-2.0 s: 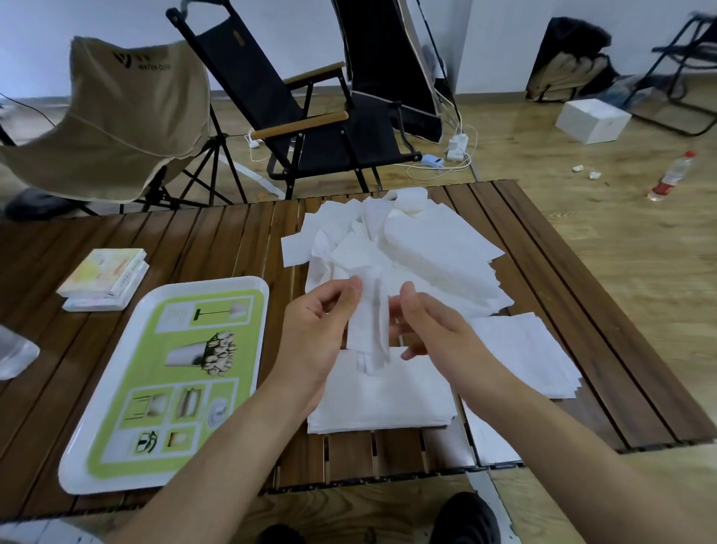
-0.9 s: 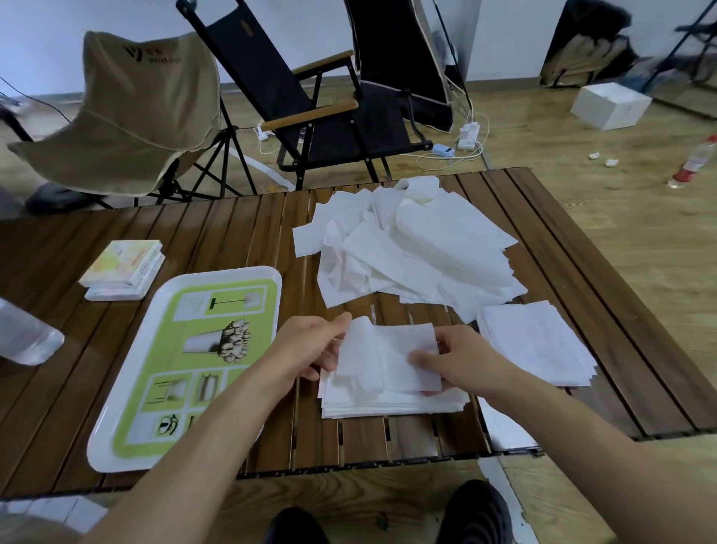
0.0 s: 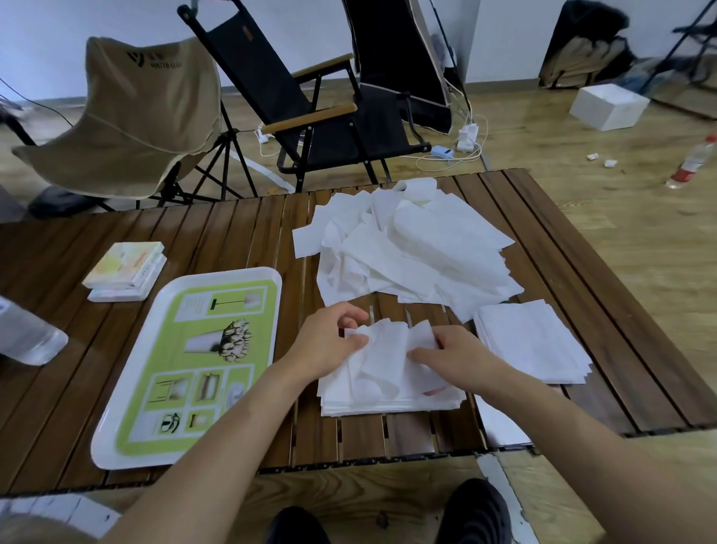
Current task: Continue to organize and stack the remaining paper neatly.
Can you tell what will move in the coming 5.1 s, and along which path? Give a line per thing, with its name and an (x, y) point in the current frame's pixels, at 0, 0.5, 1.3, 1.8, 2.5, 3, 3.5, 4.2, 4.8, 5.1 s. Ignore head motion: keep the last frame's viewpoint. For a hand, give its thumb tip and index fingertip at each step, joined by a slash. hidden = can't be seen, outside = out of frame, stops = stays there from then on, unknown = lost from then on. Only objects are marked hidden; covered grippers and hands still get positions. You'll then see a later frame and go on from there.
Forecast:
large white paper tissue: (406, 361) (386, 363) (358, 349) (382, 366) (391, 396) stops
small white paper tissue: (375, 357) (298, 311) (289, 323) (295, 314) (376, 338) (382, 339) (397, 339) (409, 326) (400, 325) (401, 321)
left hand: (367, 335)/(366, 316) (271, 287)/(276, 274) (275, 288)/(281, 278) (281, 276)/(282, 270) (365, 307)/(372, 295) (366, 310)/(366, 293) (366, 304)/(363, 272) (385, 295)/(395, 282) (363, 288)/(373, 265) (365, 286)/(372, 266)
right hand: (411, 349)/(408, 350) (410, 345)/(406, 342) (373, 343)/(364, 330) (410, 354)/(417, 349) (373, 330)/(387, 314) (376, 355)/(385, 316) (385, 314)/(380, 309) (396, 309)/(385, 298) (389, 319)/(377, 314) (392, 313)/(376, 311)

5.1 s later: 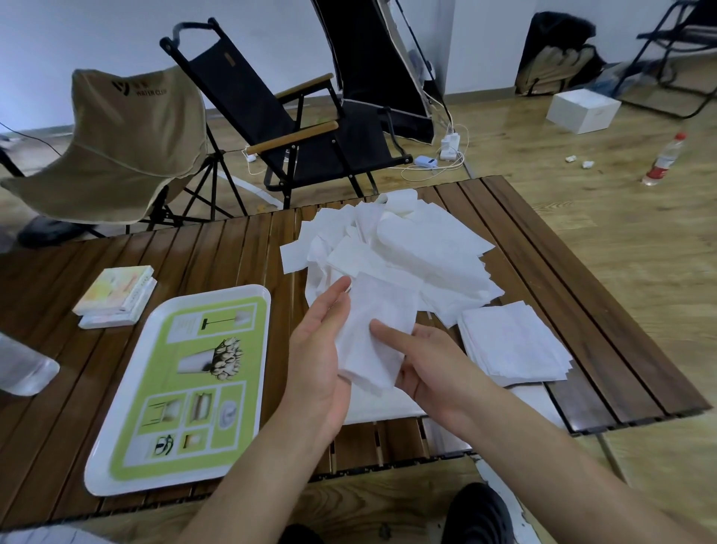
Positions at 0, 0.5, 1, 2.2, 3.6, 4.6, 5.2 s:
small white paper tissue: (375, 330) (372, 334) (375, 329) (508, 338) (530, 330) stops
large white paper tissue: hidden hidden hidden hidden (409, 328) (391, 377) (391, 377)
small white paper tissue: hidden hidden hidden hidden hidden (334, 275) (370, 324)
left hand: (347, 298)/(353, 279) (351, 307)/(345, 278) (355, 313)/(348, 275) (351, 332)/(362, 324) (363, 325)/(358, 334) (328, 255)/(323, 274) (341, 285)/(352, 284)
right hand: (373, 322)/(359, 321) (364, 332)/(351, 323) (387, 311)/(378, 309) (498, 331)/(514, 330) (420, 311)/(423, 326) (413, 337)/(434, 352) (390, 324)/(385, 334)

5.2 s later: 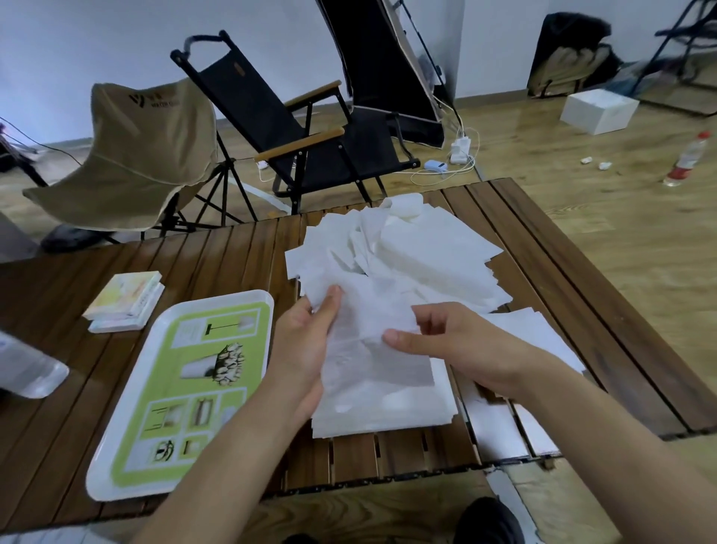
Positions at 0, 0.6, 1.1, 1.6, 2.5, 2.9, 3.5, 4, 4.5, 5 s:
small white paper tissue: (367, 331) (387, 341) (393, 339) (515, 341) (528, 355) (515, 353) stops
small white paper tissue: hidden hidden hidden (322, 276) (322, 276) (322, 276) (328, 272) (368, 306) (388, 336) (473, 332)
left hand: (340, 291)/(352, 289) (368, 320)/(366, 315) (364, 309)/(361, 311) (369, 331)/(372, 328) (374, 339)/(378, 337) (376, 344)/(380, 342) (332, 290)/(323, 280) (334, 279)/(350, 293) (386, 328)/(388, 326) (369, 328)/(373, 332)
right hand: (388, 331)/(383, 341) (412, 304)/(425, 330) (410, 304)/(414, 299) (521, 335)/(538, 345) (527, 322)/(527, 332) (507, 326)/(499, 327) (474, 320)/(484, 326) (410, 316)/(419, 276) (400, 317)/(398, 317) (508, 293)/(515, 313)

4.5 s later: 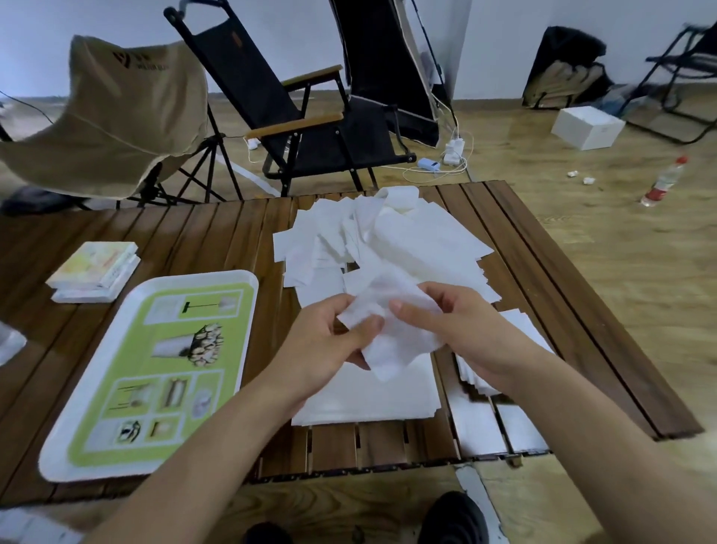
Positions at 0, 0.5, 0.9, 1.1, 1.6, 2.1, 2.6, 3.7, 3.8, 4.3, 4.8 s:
small white paper tissue: (391, 321) (477, 323) (492, 357) (504, 351) (504, 351) (504, 351) (504, 351) hidden hidden hidden hidden
small white paper tissue: hidden (320, 288) (320, 288) (320, 288) (322, 271) (346, 290) (396, 344) (522, 324) stops
small white paper tissue: hidden (298, 268) (298, 268) (298, 268) (298, 268) (298, 268) (298, 268) (298, 268) (305, 275) (383, 286) (420, 326)
left hand: (377, 317)/(380, 315) (360, 316)/(363, 321) (357, 321)/(357, 325) (338, 323)/(338, 324) (304, 284)/(311, 275) (324, 295)/(327, 269) (356, 324)/(361, 329) (306, 303)/(305, 280) (311, 291)/(311, 279) (347, 299)/(337, 294) (377, 314)/(385, 301)
right hand: (394, 306)/(391, 307) (500, 291)/(505, 312) (502, 331)/(525, 344) (501, 318)/(524, 307) (452, 307)/(456, 314) (386, 283)/(363, 306) (404, 340)/(406, 351) (509, 331)/(539, 314) (494, 313)/(510, 294) (391, 297)/(388, 307) (409, 303)/(398, 309)

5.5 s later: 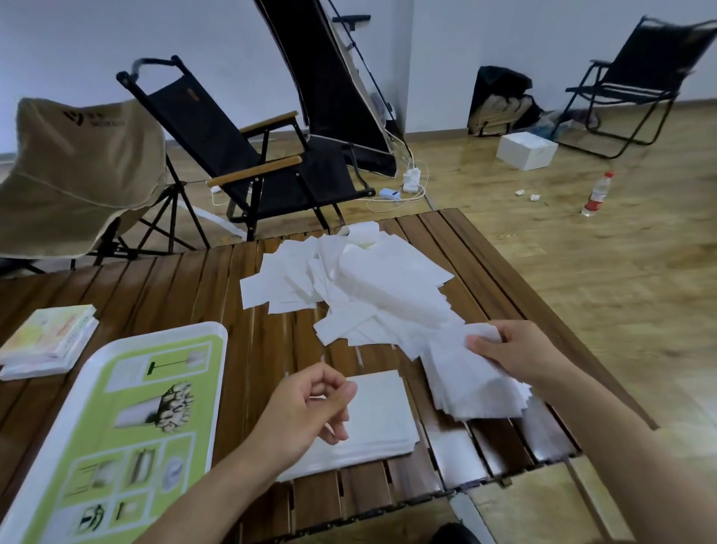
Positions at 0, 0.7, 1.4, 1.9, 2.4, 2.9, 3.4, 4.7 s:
small white paper tissue: (467, 362) (491, 367) (491, 367) (491, 367) (491, 367) hidden hidden hidden
small white paper tissue: (342, 322) (347, 320) (324, 355) (328, 337) (376, 345) (474, 369) (481, 369) (481, 369)
large white paper tissue: hidden hidden hidden hidden hidden hidden (366, 321) (343, 404)
left hand: (352, 385)/(350, 394) (331, 337)/(325, 330) (304, 334)/(301, 336) (298, 327)/(295, 314) (345, 363)/(345, 363) (355, 375)/(355, 377) (338, 341)/(341, 324) (297, 389)/(286, 413)
right hand: (467, 342)/(477, 358) (466, 354)/(471, 341) (388, 348)/(395, 340) (358, 339)/(348, 342) (392, 331)/(386, 329) (477, 358)/(474, 360) (483, 344)/(508, 326) (371, 381)/(401, 395)

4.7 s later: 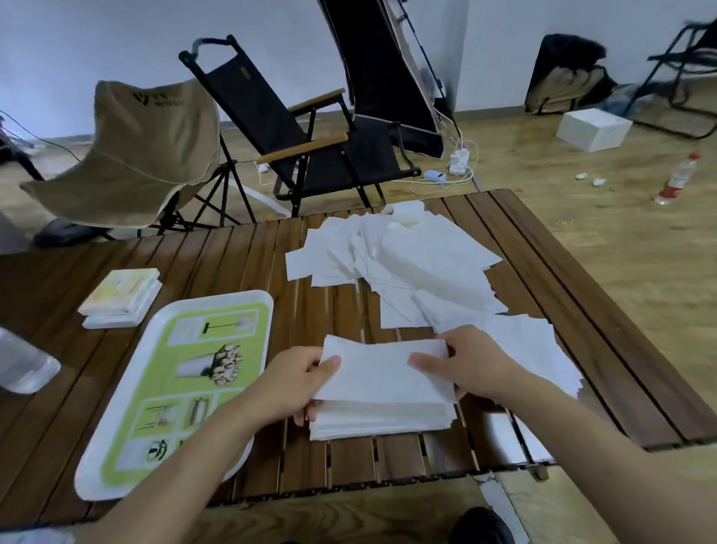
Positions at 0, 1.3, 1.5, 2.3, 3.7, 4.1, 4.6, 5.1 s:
large white paper tissue: (384, 371) (385, 403) stops
small white paper tissue: hidden (391, 315) (395, 324) (384, 328) (375, 345) (373, 349) (383, 335) (523, 343)
left hand: (338, 357)/(327, 379) (347, 300)/(333, 291) (356, 306)/(366, 304) (357, 311)/(359, 305) (357, 309)/(377, 310) (355, 311)/(355, 301) (361, 315)/(348, 295) (362, 334)/(360, 320)
right hand: (410, 355)/(441, 372) (412, 287)/(407, 275) (405, 299)/(411, 277) (403, 302)/(408, 298) (402, 309)/(389, 315) (400, 313)/(396, 318) (384, 319)/(373, 321) (513, 339)/(523, 342)

